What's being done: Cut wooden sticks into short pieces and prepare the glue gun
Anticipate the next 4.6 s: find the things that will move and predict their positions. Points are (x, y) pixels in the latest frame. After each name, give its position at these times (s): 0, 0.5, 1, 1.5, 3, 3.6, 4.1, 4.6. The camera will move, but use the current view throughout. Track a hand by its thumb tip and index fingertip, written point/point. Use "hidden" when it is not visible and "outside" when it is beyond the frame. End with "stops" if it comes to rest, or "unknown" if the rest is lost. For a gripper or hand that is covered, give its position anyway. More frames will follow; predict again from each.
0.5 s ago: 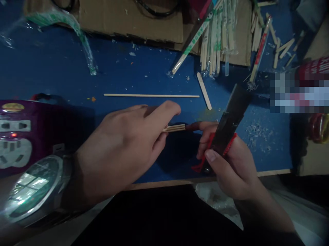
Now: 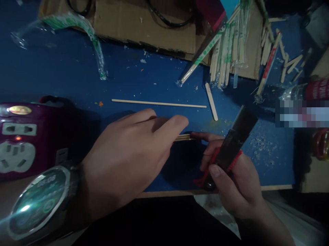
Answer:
red and black utility knife: (232, 151) (231, 155) (209, 171) (206, 183) (195, 172) (196, 168) stops
thin wooden stick: (179, 140) (183, 140) (186, 140) (185, 140) (187, 138) stops
left hand: (170, 139)/(180, 130) (171, 137)/(178, 141) (171, 141)/(172, 149) (174, 140)/(172, 147) (171, 142)/(174, 144) (169, 142)/(173, 147) (171, 143)/(177, 143) (171, 143)/(175, 144)

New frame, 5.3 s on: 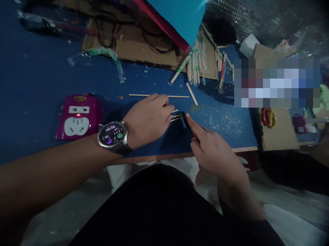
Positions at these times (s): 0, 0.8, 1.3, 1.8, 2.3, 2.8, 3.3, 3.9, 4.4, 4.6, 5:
red and black utility knife: (190, 130) (188, 132) (187, 129) (186, 130) (186, 131) (187, 131) (185, 127) (193, 139) (206, 129) (207, 126) (199, 136)
thin wooden stick: (174, 120) (177, 116) (178, 114) (178, 115) (177, 115) (178, 115) (178, 114) (181, 118) stops
left hand: (172, 115)/(171, 113) (171, 122)/(172, 126) (171, 121)/(170, 124) (172, 120)/(171, 125) (170, 121)/(171, 123) (173, 121)/(173, 123) (171, 121)/(169, 125) (173, 120)/(174, 122) stops
right hand: (194, 138)/(187, 114) (193, 143)/(186, 118) (193, 140)/(186, 116) (191, 139)/(186, 116) (192, 142)/(187, 118) (192, 143)/(186, 118) (190, 137)/(185, 112) (197, 150)/(193, 125) (205, 138)/(206, 115) (207, 136)/(208, 114) (198, 144)/(195, 122)

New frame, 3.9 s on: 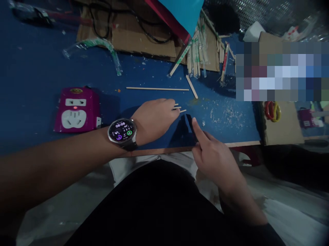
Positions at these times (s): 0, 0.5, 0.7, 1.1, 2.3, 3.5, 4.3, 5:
red and black utility knife: (193, 133) (206, 123) (207, 119) (199, 130) (196, 130) (192, 129) (185, 121) (185, 121)
right hand: (197, 144)/(193, 119) (205, 131)/(206, 108) (207, 130)/(208, 106) (198, 137)/(195, 116) (196, 135)/(192, 115) (194, 136)/(188, 116) (192, 131)/(185, 112) (194, 133)/(186, 112)

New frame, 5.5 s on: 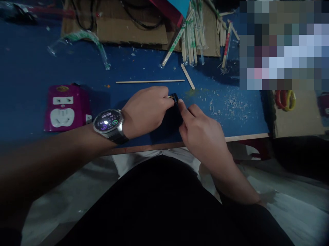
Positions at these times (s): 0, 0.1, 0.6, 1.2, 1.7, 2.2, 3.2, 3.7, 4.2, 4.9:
red and black utility knife: (179, 113) (180, 113) (184, 120) (181, 114) (181, 113) (182, 115) (187, 123) (189, 123) (192, 120) (189, 119)
right hand: (186, 121)/(179, 100) (186, 121)/(180, 100) (190, 129)/(183, 109) (190, 122)/(179, 101) (187, 120)/(180, 99) (186, 121)/(179, 98) (190, 130)/(184, 108) (192, 131)/(186, 109) (195, 129)/(189, 107) (195, 132)/(186, 106)

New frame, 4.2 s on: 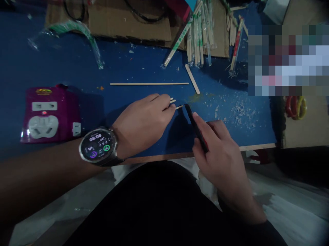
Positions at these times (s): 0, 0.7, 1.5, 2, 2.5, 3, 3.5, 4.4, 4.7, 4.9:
red and black utility knife: (196, 130) (193, 127) (188, 124) (186, 124) (185, 124) (182, 120) (183, 123) (183, 122) (187, 129) (187, 130)
left hand: (166, 113)/(168, 113) (169, 117)/(167, 119) (170, 111)/(163, 119) (172, 114)/(165, 118) (171, 118)/(170, 116) (170, 114)/(165, 122) (169, 115)/(169, 117) (172, 115)/(168, 125) (172, 115)/(171, 120) (171, 115)/(171, 120)
right hand: (199, 139)/(193, 114) (198, 142)/(190, 114) (195, 143)/(188, 114) (194, 143)/(184, 111) (192, 140)/(186, 114) (187, 133)/(180, 107) (189, 139)/(184, 112) (188, 136)/(183, 111) (192, 145)/(184, 120) (191, 145)/(184, 120)

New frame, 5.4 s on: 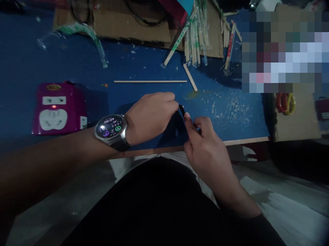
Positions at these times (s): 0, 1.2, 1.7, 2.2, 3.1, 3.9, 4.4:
red and black utility knife: (186, 122) (207, 129) (204, 105) (201, 105) (185, 86) stops
left hand: (171, 110)/(172, 114) (172, 109)/(171, 111) (172, 110)/(170, 111) (173, 103)/(174, 107) (169, 100)/(174, 105) (173, 99)/(165, 112) (173, 98)/(165, 115)
right hand: (190, 136)/(182, 113) (207, 139)/(204, 116) (206, 111)/(194, 93) (201, 110)/(192, 95) (180, 99)/(184, 111) (174, 97)/(188, 114) (177, 100)/(191, 115)

